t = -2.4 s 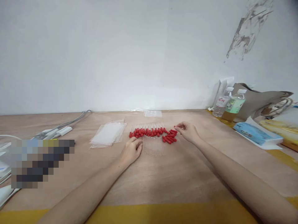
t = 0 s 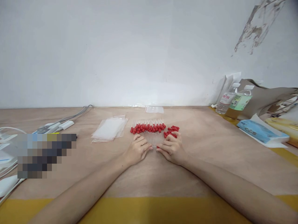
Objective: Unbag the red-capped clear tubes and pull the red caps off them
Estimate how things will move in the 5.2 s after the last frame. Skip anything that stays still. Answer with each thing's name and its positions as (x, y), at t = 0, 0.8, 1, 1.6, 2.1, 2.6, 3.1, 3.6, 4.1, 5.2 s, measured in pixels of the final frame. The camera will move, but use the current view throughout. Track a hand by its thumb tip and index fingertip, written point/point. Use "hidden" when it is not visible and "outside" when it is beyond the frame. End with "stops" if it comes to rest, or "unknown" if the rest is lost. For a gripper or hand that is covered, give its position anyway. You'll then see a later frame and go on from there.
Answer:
red cap: (158, 147) (159, 147) (166, 136) (174, 125) hidden hidden hidden hidden hidden hidden
clear tube: (153, 147) (154, 147) (146, 140) (146, 138) hidden hidden hidden hidden hidden hidden
red cap: hidden hidden hidden hidden hidden (164, 124) (167, 120) (162, 147) (159, 149) (180, 121)
clear tube: hidden hidden hidden hidden hidden hidden (164, 117) (154, 148) (153, 149) (141, 134)
left hand: (151, 147)/(151, 148) (150, 147)/(149, 151) (144, 140)/(145, 145) (144, 138)/(148, 136) (144, 146)/(144, 139) (144, 148)/(145, 140) (148, 152)/(147, 139) (150, 151)/(153, 143) (151, 149)/(152, 150) (137, 137)/(138, 137)
right hand: (159, 148)/(157, 147) (165, 147)/(158, 147) (170, 139)/(165, 137) (176, 125)/(177, 125) (175, 122)/(174, 125) (162, 124)/(166, 126) (167, 121)/(170, 125) (163, 149)/(161, 148) (158, 150)/(157, 149) (181, 124)/(179, 119)

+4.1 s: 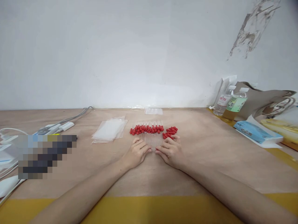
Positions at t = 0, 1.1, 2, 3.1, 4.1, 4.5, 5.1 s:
red cap: (157, 149) (178, 123) (172, 127) hidden hidden hidden hidden
clear tube: (152, 150) (140, 135) (141, 142) hidden hidden hidden hidden
red cap: hidden hidden hidden (162, 129) (155, 147) (154, 148) (156, 151)
clear tube: hidden hidden hidden (160, 124) (149, 147) (150, 148) (151, 151)
left hand: (150, 150)/(151, 151) (136, 138)/(137, 138) (140, 140)/(139, 140) (140, 141)/(140, 142) (146, 146)/(150, 145) (148, 148)/(152, 148) (146, 152)/(150, 153)
right hand: (157, 150)/(156, 149) (179, 125)/(178, 120) (175, 126)/(175, 127) (160, 127)/(162, 129) (160, 149)/(158, 147) (155, 148)/(152, 146) (159, 153)/(153, 151)

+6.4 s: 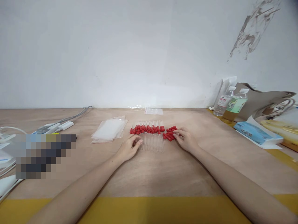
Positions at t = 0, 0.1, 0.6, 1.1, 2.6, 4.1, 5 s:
red cap: hidden hidden (162, 129) (163, 119) (156, 153) (178, 136) hidden
clear tube: hidden hidden (161, 124) (159, 116) (151, 153) (142, 145) hidden
left hand: (141, 141)/(142, 139) (140, 141)/(140, 139) (136, 143)/(137, 141) (136, 142)/(138, 138) (147, 154)/(149, 156) (144, 147)/(145, 141) (137, 140)/(139, 138)
right hand: (175, 134)/(172, 133) (176, 133)/(173, 131) (162, 127)/(166, 130) (165, 121)/(165, 123) (158, 153)/(154, 152) (180, 136)/(179, 135) (159, 130)/(161, 133)

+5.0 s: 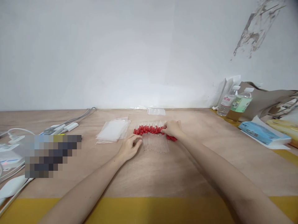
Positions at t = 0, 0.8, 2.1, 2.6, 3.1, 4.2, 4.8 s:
red cap: (164, 128) (162, 150) (161, 153) (190, 128) (183, 132) (183, 133) hidden
clear tube: (163, 123) (155, 148) (156, 153) (143, 135) (145, 141) hidden hidden
left hand: (141, 140)/(143, 139) (151, 148)/(155, 142) (154, 154)/(155, 155) (139, 137)/(142, 133) (143, 139)/(147, 137) (146, 142)/(147, 139) (146, 142)/(147, 141)
right hand: (162, 131)/(165, 133) (168, 149)/(164, 150) (162, 156)/(157, 152) (186, 130)/(188, 127) (183, 132)/(182, 134) (184, 130)/(186, 131) (184, 132)/(183, 131)

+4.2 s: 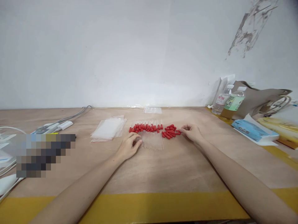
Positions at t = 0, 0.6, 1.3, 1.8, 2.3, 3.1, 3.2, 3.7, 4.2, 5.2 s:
red cap: (162, 127) (162, 127) (162, 127) (162, 124) (164, 139) (157, 149) (157, 150) (167, 143) (184, 127) hidden
clear tube: hidden hidden hidden (160, 120) (157, 137) (153, 149) (153, 150) (146, 146) (138, 134) (138, 141)
left hand: (141, 140)/(142, 138) (141, 141)/(142, 139) (137, 139)/(141, 138) (134, 140)/(138, 137) (140, 140)/(142, 130) (152, 150)/(154, 150) (151, 151)/(154, 150) (142, 147)/(144, 147) (134, 138)/(136, 138) (136, 137)/(138, 135)
right hand: (179, 128)/(181, 130) (179, 130)/(178, 129) (165, 123)/(167, 125) (160, 122)/(163, 122) (163, 140)/(160, 135) (158, 151)/(156, 150) (158, 151)/(156, 150) (168, 146)/(163, 143) (184, 128)/(184, 126) (184, 124)/(183, 124)

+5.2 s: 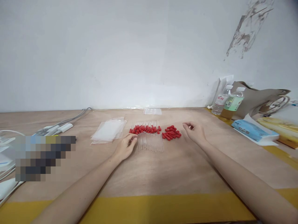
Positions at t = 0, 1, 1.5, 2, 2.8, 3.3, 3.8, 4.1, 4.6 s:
red cap: hidden (158, 115) (157, 147) (155, 151) (175, 134) (183, 127) (179, 132) (177, 132) hidden
clear tube: hidden (153, 112) (152, 148) (151, 151) (141, 136) (139, 138) (140, 143) hidden hidden
left hand: (136, 139)/(138, 137) (137, 140)/(138, 134) (148, 150)/(151, 146) (149, 150)/(150, 151) (136, 141)/(140, 139) (135, 141)/(139, 140) (142, 145)/(142, 139) (141, 148)/(141, 140) (141, 150)/(141, 139)
right hand: (184, 125)/(183, 125) (159, 119)/(161, 120) (158, 149)/(156, 148) (156, 152)/(154, 150) (175, 136)/(172, 132) (185, 129)/(186, 127) (179, 134)/(180, 133) (179, 133)/(179, 134) (165, 124)/(166, 127)

